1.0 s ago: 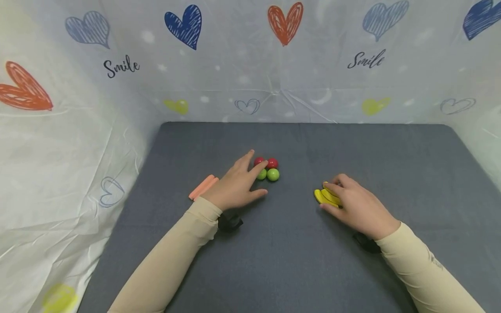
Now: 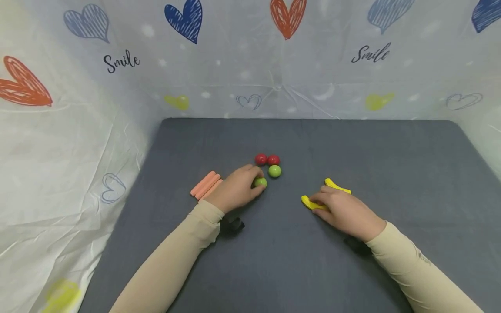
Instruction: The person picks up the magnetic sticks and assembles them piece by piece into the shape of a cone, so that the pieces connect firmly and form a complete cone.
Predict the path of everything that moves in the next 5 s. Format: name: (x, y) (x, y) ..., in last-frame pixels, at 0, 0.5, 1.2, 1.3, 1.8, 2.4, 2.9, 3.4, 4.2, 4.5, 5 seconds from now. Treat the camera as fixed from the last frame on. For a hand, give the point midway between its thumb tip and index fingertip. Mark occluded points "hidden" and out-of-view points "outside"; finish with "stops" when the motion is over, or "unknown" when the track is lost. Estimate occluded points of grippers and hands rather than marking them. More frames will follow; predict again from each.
green magnetic ball: (261, 183) (268, 202) (268, 208) (268, 209) (272, 209) stops
curved yellow magnetic stick: (312, 205) (287, 211) (284, 217) (285, 218) (277, 224) (276, 230) (270, 231) (270, 231) (265, 230) stops
curved yellow magnetic stick: (334, 195) (334, 195) (334, 195) (334, 195) (334, 195) (334, 195) (330, 193) (327, 191) (311, 199) (298, 204) (296, 213)
left hand: (263, 185) (270, 203) (268, 207) (268, 208) (272, 207) stops
right hand: (310, 210) (285, 214) (281, 220) (282, 221) (278, 231) (275, 231) (314, 191) (326, 197) (305, 201) (295, 205) (285, 207)

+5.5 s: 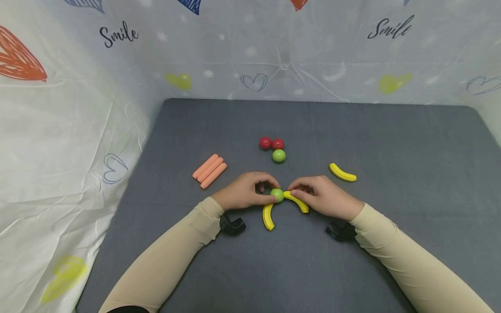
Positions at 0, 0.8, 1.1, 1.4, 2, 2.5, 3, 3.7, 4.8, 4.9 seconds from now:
green magnetic ball: (276, 196) (267, 201) (264, 201) (263, 202) (262, 200) (263, 200) (263, 202) (259, 206) (254, 210) (254, 209)
green magnetic ball: (279, 156) (279, 156) (279, 156) (279, 156) (279, 153) (288, 170) (299, 190) (291, 193) (281, 188) (280, 187)
curved yellow magnetic stick: (298, 201) (289, 196) (281, 192) (280, 189) (280, 189) (280, 189) (280, 186) (275, 189) (265, 188) (264, 187)
left hand: (278, 196) (275, 202) (273, 202) (271, 203) (270, 203) (271, 202) (271, 197) (276, 189) (269, 190) (269, 189)
right hand: (287, 194) (276, 190) (272, 187) (278, 166) (276, 156) (285, 171) (299, 193) (291, 195) (306, 175) (313, 171)

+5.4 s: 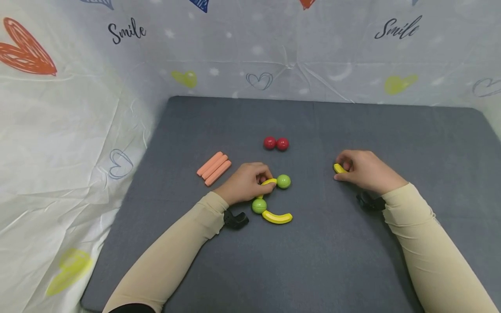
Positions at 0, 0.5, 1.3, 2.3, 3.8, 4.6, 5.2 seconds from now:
green magnetic ball: (259, 206) (261, 207) (261, 207) (264, 219) (270, 225) stops
green magnetic ball: (283, 182) (284, 181) (285, 181) (277, 186) (265, 188) stops
red magnetic ball: (283, 143) (283, 143) (283, 143) (283, 143) (282, 144) (302, 171) (306, 191)
curved yellow magnetic stick: (277, 218) (279, 218) (280, 219) (286, 225) (291, 220) stops
curved yellow magnetic stick: (267, 183) (267, 183) (268, 184) (260, 204) (257, 211) stops
curved yellow magnetic stick: (341, 170) (328, 176) (311, 188) (298, 188) (284, 181) stops
right hand: (334, 173) (322, 177) (303, 181) (287, 183) (280, 145) (301, 172) (303, 193)

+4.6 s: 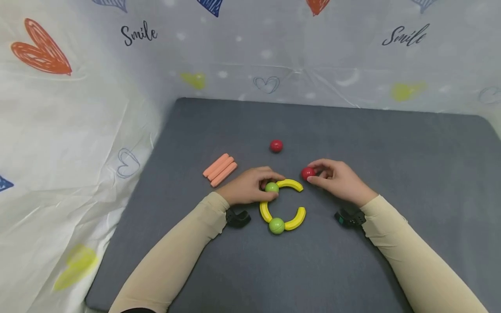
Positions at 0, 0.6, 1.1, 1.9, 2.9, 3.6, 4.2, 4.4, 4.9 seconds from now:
green magnetic ball: (276, 226) (276, 226) (276, 226) (276, 226) (273, 225) (275, 225) (275, 227) (277, 226) (289, 221)
red magnetic ball: (308, 174) (312, 193) (309, 195) (307, 200) (306, 200) (306, 203) (306, 205) (304, 202) (304, 188)
curved yellow magnetic stick: (297, 221) (297, 221) (297, 221) (296, 223) (294, 224) (296, 224) (296, 225) (298, 223) (305, 210)
left hand: (280, 188) (280, 189) (280, 189) (280, 189) (280, 190) (280, 190) (276, 192) (269, 186) (229, 173)
right hand: (306, 175) (309, 195) (306, 198) (302, 205) (296, 220) (297, 216) (301, 208) (300, 206) (300, 185)

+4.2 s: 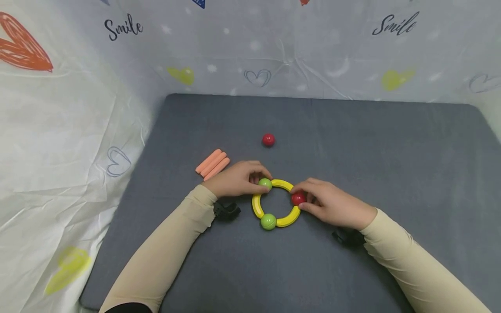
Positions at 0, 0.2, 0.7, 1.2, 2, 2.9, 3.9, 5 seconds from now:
green magnetic ball: (268, 222) (270, 221) (282, 216) (284, 211) (286, 211) (286, 211) (283, 212) (283, 207)
green magnetic ball: (265, 184) (264, 185) (262, 185) (256, 188) (256, 188) (256, 188) (253, 187) (246, 210)
red magnetic ball: (298, 198) (297, 196) (297, 182) (288, 175) (288, 176) (288, 175) (285, 176) (262, 178)
curved yellow magnetic stick: (290, 219) (291, 217) (298, 204) (296, 197) (296, 198) (296, 198) (294, 197) (281, 191)
curved yellow magnetic stick: (256, 205) (256, 203) (263, 206) (263, 207) (265, 208) (265, 208) (263, 210) (265, 219)
curved yellow magnetic stick: (283, 183) (281, 182) (279, 176) (270, 174) (272, 174) (272, 174) (268, 175) (246, 190)
straight peach magnetic stick: (217, 169) (217, 169) (224, 168) (230, 167) (261, 176) (265, 185) (265, 186) (258, 198)
left hand: (269, 186) (261, 181) (222, 169) (225, 172) (261, 181) (261, 191) (261, 192) (222, 161)
right hand: (294, 201) (293, 199) (293, 179) (283, 180) (282, 179) (283, 179) (279, 179) (261, 177)

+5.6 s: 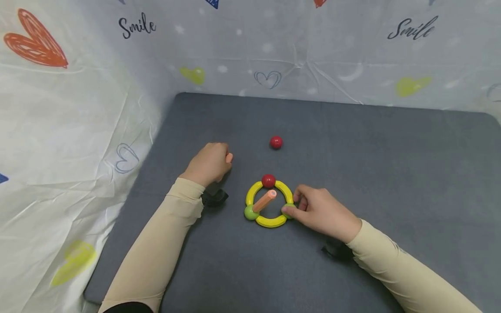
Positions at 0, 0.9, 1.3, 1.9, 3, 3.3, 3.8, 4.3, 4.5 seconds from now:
green magnetic ball: (289, 210) (296, 204) (298, 199) (299, 189) (285, 177) stops
green magnetic ball: (251, 212) (264, 226) (272, 227) (287, 224) (302, 209) stops
red magnetic ball: (268, 181) (263, 188) (263, 191) (264, 195) (265, 207) (267, 211) stops
curved yellow magnetic stick: (286, 190) (282, 188) (282, 187) (282, 183) (270, 186) (266, 187) stops
curved yellow magnetic stick: (271, 223) (287, 225) (292, 223) (303, 211) (297, 181) stops
curved yellow magnetic stick: (252, 192) (254, 207) (257, 211) (266, 215) (284, 217) stops
straight peach magnetic stick: (265, 201) (274, 209) (280, 208) (291, 204) (301, 194) stops
straight peach magnetic stick: (229, 158) (258, 166) (266, 173) (271, 179) (273, 189) (274, 194) stops
straight peach magnetic stick: (216, 160) (216, 160) (216, 160) (216, 160) (216, 160) (216, 160) (226, 153) (232, 162) (249, 168)
left hand: (226, 163) (257, 170) (266, 176) (270, 182) (273, 193) (274, 199) (227, 159) (228, 168) (247, 173)
right hand: (287, 210) (292, 206) (294, 200) (296, 187) (293, 195) (295, 191) (295, 194) (296, 200) (297, 202)

